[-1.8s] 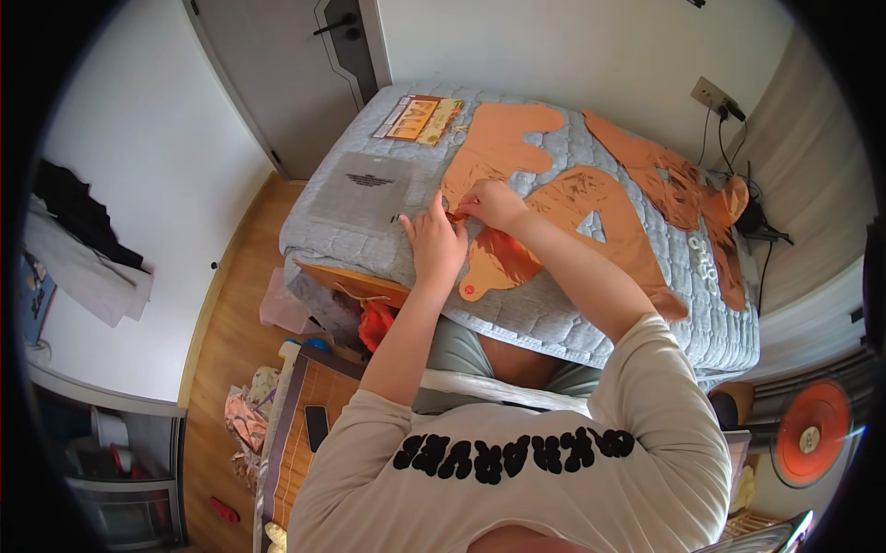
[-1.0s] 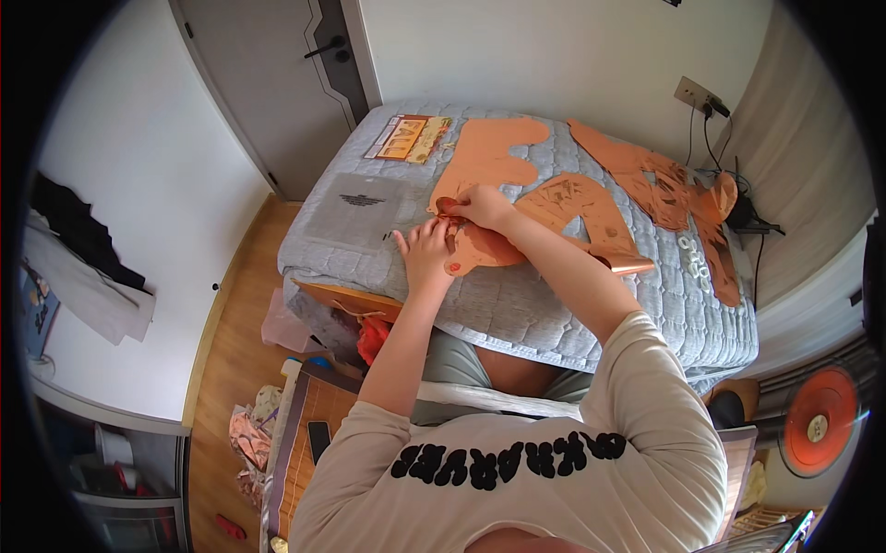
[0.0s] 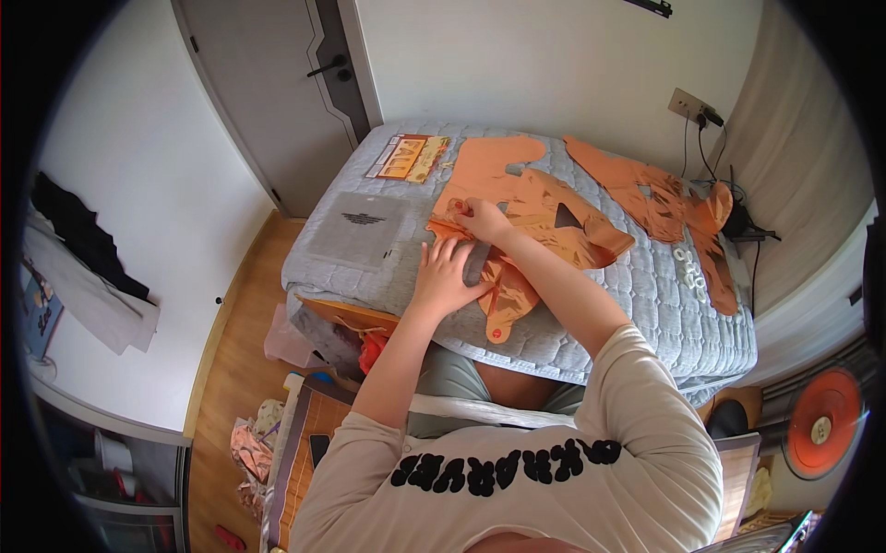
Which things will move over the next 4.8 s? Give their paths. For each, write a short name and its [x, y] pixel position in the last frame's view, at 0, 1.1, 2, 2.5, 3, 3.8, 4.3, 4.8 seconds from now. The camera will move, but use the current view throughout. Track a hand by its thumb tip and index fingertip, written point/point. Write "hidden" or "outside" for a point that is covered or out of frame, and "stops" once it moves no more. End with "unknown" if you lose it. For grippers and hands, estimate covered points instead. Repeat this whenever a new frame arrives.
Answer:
copper foil letter A balloon: [543, 221] [535, 229] [561, 225] [537, 242] [534, 238] [604, 273] [622, 269] [622, 275]
copper foil letter F balloon: [479, 177] [625, 128] [608, 246] [589, 258] [574, 269] [575, 263] [584, 262] [589, 263]
left hand: [486, 285]/[469, 245] [478, 284]/[486, 254] [581, 289]/[577, 244] [558, 299]/[558, 258] [546, 295]/[553, 257] [555, 296]/[561, 255] [563, 307]/[565, 247] unknown
right hand: [453, 220]/[462, 213] [642, 145]/[639, 141] [611, 299]/[605, 289] [616, 292]/[609, 284] [644, 304]/[638, 291] [640, 324]/[644, 310] [626, 316]/[622, 292] [592, 322]/[604, 284]

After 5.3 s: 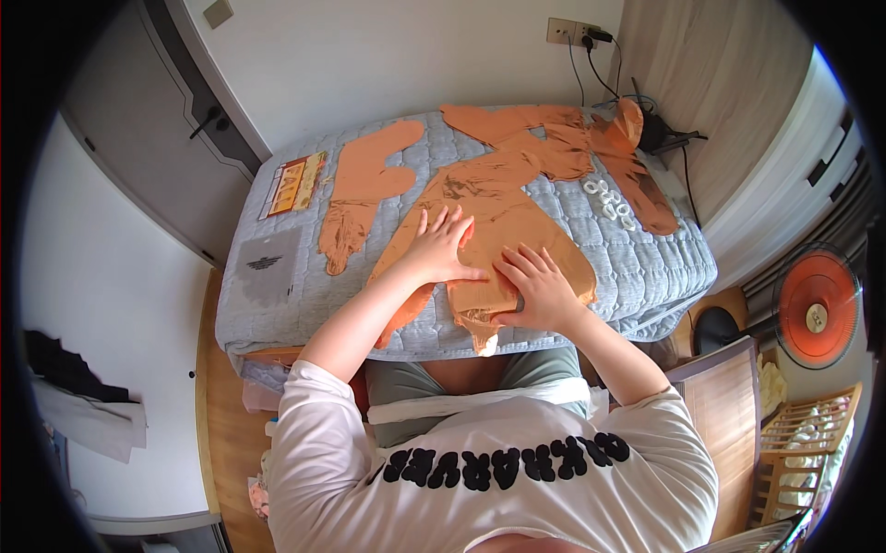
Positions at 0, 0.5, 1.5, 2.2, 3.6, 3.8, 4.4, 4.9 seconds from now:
copper foil letter F balloon: [487, 232] [490, 233] [480, 256] [471, 206] stops
copper foil letter L balloon: [633, 173] [633, 173] [633, 173] [635, 175] [632, 177] [633, 176] [637, 166] [719, 139]
left hand: [482, 279]/[466, 215] [473, 243]/[458, 203] [504, 234]/[492, 198] [631, 220]/[632, 208] [644, 211]/[642, 207] [645, 211]/[644, 204] [630, 228]/[623, 207] [652, 196]/[635, 177]
right hand: [499, 320]/[499, 261] [496, 326]/[482, 295] [546, 298]/[547, 278] [652, 224]/[651, 219] [657, 217]/[657, 205] [657, 215]/[659, 203] [667, 165]/[667, 162] [735, 170]/[746, 165]

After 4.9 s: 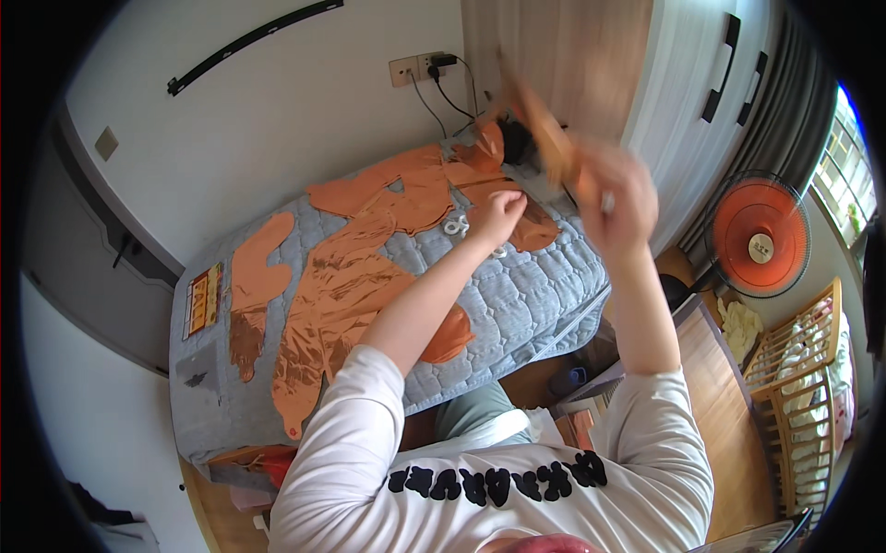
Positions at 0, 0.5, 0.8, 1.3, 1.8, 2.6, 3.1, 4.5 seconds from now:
copper foil letter L balloon: [551, 138] [445, 357] [418, 369] [361, 378] [371, 372] [385, 372] [402, 371] [385, 313]
left hand: [530, 213]/[511, 198] [392, 251]/[483, 252] [409, 391]/[486, 389] [313, 374]/[346, 333] [345, 380]/[346, 353] [354, 383]/[353, 365] [369, 381]/[367, 371] [379, 292]/[357, 262]
right hand: [571, 169]/[582, 157] [519, 368]/[495, 361] [494, 295]/[439, 322] [421, 312]/[410, 286] [415, 289]/[412, 265] [488, 324]/[475, 323] [454, 332]/[448, 323] [424, 301]/[414, 295]

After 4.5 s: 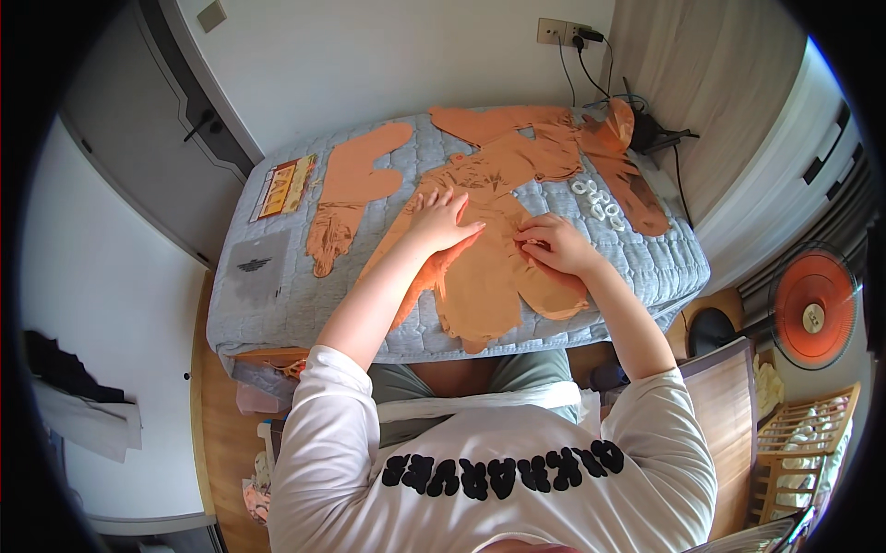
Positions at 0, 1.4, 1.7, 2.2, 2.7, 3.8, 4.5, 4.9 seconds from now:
copper foil letter L balloon: [485, 249] [460, 243] stops
left hand: [481, 228]/[462, 193] [412, 235]/[395, 203] [410, 236]/[395, 203] [429, 246]/[421, 204] [423, 255]/[421, 210] [428, 233]/[420, 192] unknown

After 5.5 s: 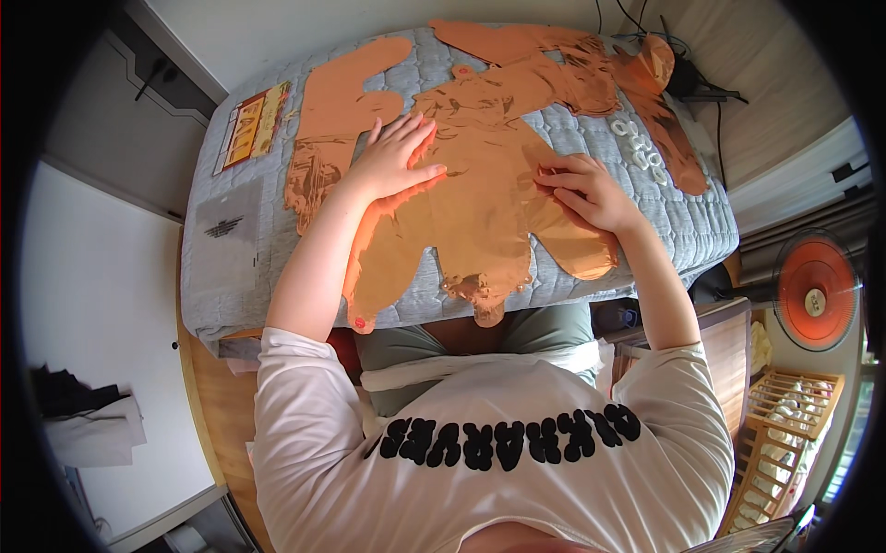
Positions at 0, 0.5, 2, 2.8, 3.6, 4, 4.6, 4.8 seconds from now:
copper foil letter L balloon: [482, 187] [482, 187] [495, 175] [482, 175] [488, 181] [482, 191] [467, 165] [465, 160]
right hand: [563, 192]/[545, 179] [562, 193]/[543, 179] [569, 93]/[562, 94] [512, 85]/[535, 61] [554, 157]/[577, 141] [577, 188]/[571, 187] [501, 154]/[508, 135] [494, 154]/[499, 114]

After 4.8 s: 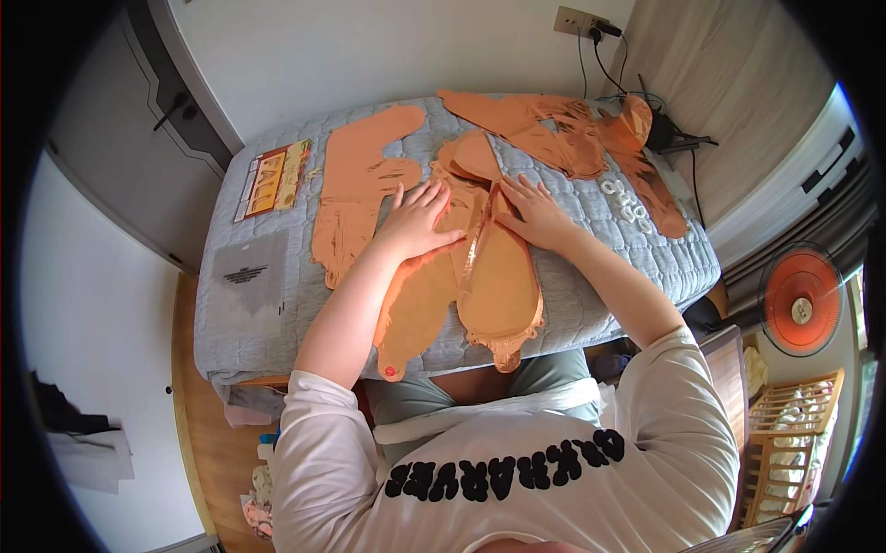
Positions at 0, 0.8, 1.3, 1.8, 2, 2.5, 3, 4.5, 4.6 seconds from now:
copper foil letter A balloon: [440, 263] [439, 262] [434, 258] [426, 255] [428, 255] [421, 257] [419, 255] stops
copper foil letter L balloon: [475, 224] [471, 219] [468, 218] [469, 218] [471, 219] [465, 240] [459, 241] stops
right hand: [500, 218]/[503, 181] [481, 221]/[499, 182] [476, 222]/[496, 179] [471, 222]/[489, 180] [472, 222]/[490, 179] [466, 224]/[485, 180] [466, 216]/[486, 176] [464, 223]/[485, 183] [463, 223]/[485, 183]

